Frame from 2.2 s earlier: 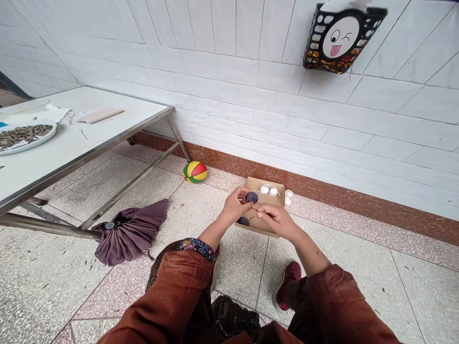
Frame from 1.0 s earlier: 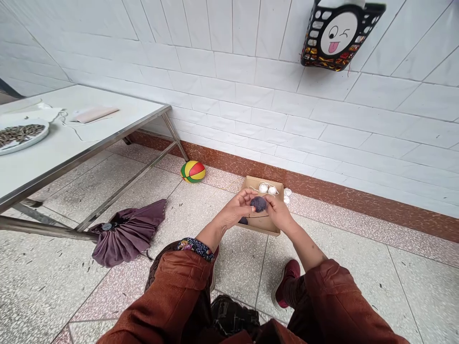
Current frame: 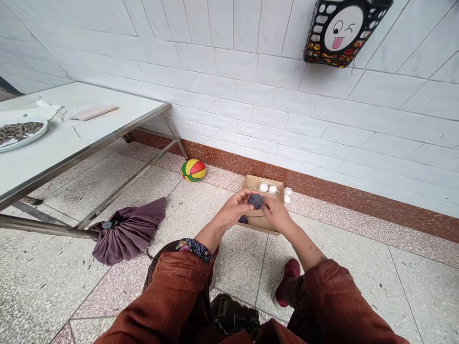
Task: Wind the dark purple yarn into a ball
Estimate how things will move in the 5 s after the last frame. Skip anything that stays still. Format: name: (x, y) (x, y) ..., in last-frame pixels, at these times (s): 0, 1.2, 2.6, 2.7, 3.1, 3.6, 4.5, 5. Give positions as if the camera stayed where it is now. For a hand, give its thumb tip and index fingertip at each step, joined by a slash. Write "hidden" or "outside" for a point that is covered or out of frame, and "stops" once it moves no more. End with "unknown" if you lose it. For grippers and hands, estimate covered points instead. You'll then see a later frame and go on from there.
right hand: (260, 203)/(259, 207) (254, 211)/(254, 216) (263, 200)/(262, 205) (259, 204)/(258, 209) (260, 206)/(259, 211) (256, 208)/(255, 212) (262, 199)/(264, 207) (261, 207)/(259, 212)

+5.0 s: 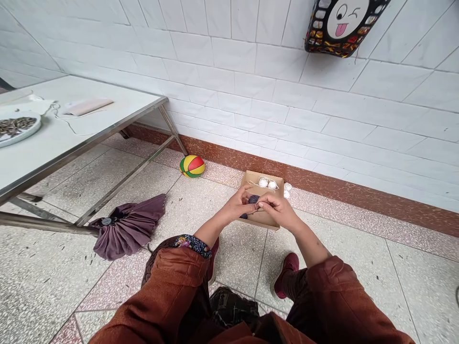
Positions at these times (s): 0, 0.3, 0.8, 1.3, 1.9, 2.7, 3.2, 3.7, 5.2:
dark purple yarn ball: (253, 201) (262, 205) (251, 193) (260, 207) (252, 192) (263, 205) (251, 194) (258, 205) (257, 182)
left hand: (259, 207)/(257, 187) (260, 210)/(266, 191) (254, 197)/(254, 187) (262, 214)/(267, 197) (254, 196)/(255, 185) (262, 209)/(267, 191) (254, 198)/(251, 190) (260, 214)/(258, 201) (260, 188)/(256, 176)
right hand: (259, 203)/(257, 207) (264, 195)/(264, 201) (258, 202)/(259, 207) (264, 195)/(264, 200) (259, 201)/(258, 205) (267, 193)/(267, 199) (257, 205)/(255, 208) (263, 198)/(264, 201) (254, 205)/(253, 210)

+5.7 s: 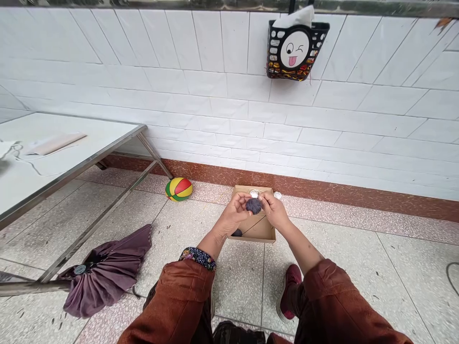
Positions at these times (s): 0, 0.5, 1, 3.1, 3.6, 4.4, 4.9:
dark purple yarn ball: (254, 205) (237, 194) (249, 202) (249, 199) (259, 202) (264, 218) (247, 200)
left hand: (254, 214)/(250, 198) (241, 198)/(235, 189) (249, 210)/(246, 197) (253, 206)/(248, 196) (258, 209)/(259, 197) (261, 226)/(266, 199) (248, 207)/(248, 195)
right hand: (259, 198)/(258, 204) (241, 228)/(245, 234) (255, 204)/(255, 210) (248, 210)/(248, 215) (265, 202)/(264, 206) (275, 194)/(272, 199) (252, 216)/(254, 221)

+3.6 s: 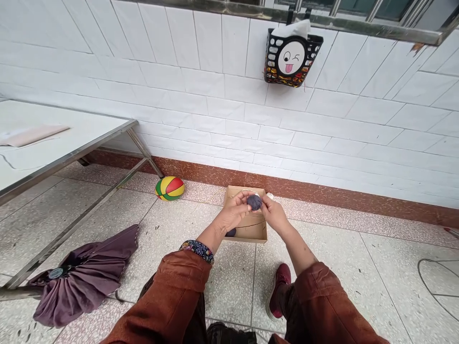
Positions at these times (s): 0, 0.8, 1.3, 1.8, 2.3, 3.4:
dark purple yarn ball: (254, 202) (258, 217) (241, 200) (253, 212) (238, 199) (244, 206)
left hand: (253, 208)/(253, 196) (255, 225)/(260, 199) (242, 206)/(242, 195) (251, 222)/(255, 198) (242, 204)/(238, 195) (248, 211)/(244, 201)
right hand: (259, 202)/(258, 206) (269, 194)/(266, 199) (246, 215)/(248, 221) (260, 196)/(259, 201) (243, 217)/(245, 223) (255, 207)/(254, 213)

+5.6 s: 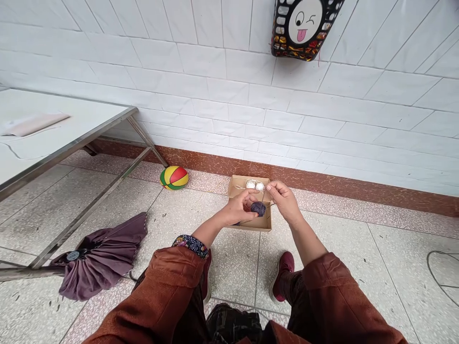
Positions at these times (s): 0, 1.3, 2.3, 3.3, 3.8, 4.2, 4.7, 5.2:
dark purple yarn ball: (258, 208) (246, 190) (243, 189) (241, 192) (262, 211) (252, 195) (249, 197) (258, 199)
left hand: (258, 216)/(260, 194) (246, 193)/(246, 187) (244, 191)/(244, 186) (247, 196)/(244, 189) (261, 217)/(265, 188) (252, 201)/(257, 187) (255, 204)/(256, 193) (258, 202)/(263, 189)
right hand: (266, 186)/(265, 191) (251, 203)/(251, 208) (248, 207)/(250, 213) (247, 208)/(248, 213) (264, 189)/(265, 195) (257, 199)/(257, 203) (255, 199)/(253, 203) (262, 191)/(262, 197)

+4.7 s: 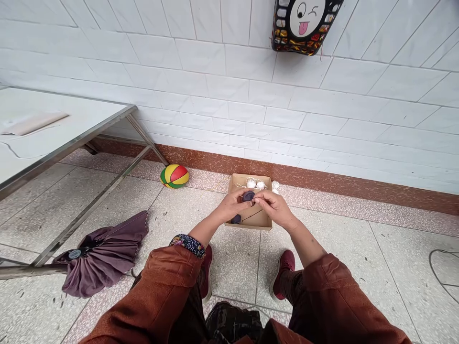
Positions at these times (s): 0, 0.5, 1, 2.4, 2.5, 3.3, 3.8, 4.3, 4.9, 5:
dark purple yarn ball: (249, 197) (258, 199) (252, 191) (253, 204) (258, 211) (250, 199) (252, 193) (254, 202) (245, 189) (245, 191)
left hand: (255, 203)/(256, 192) (259, 201)/(263, 188) (253, 195)/(254, 184) (254, 213)/(255, 200) (258, 220)/(261, 204) (252, 208)/(250, 195) (253, 199)/(249, 187) (256, 210)/(253, 197) (248, 194)/(242, 185) (249, 196)/(243, 187)
right hand: (255, 199)/(253, 203) (263, 190)/(262, 196) (257, 199)/(256, 202) (268, 190)/(265, 195) (274, 185)/(271, 190) (265, 193)/(260, 197) (254, 200)/(253, 203) (263, 191)/(260, 197) (248, 208)/(247, 212) (249, 207)/(248, 212)

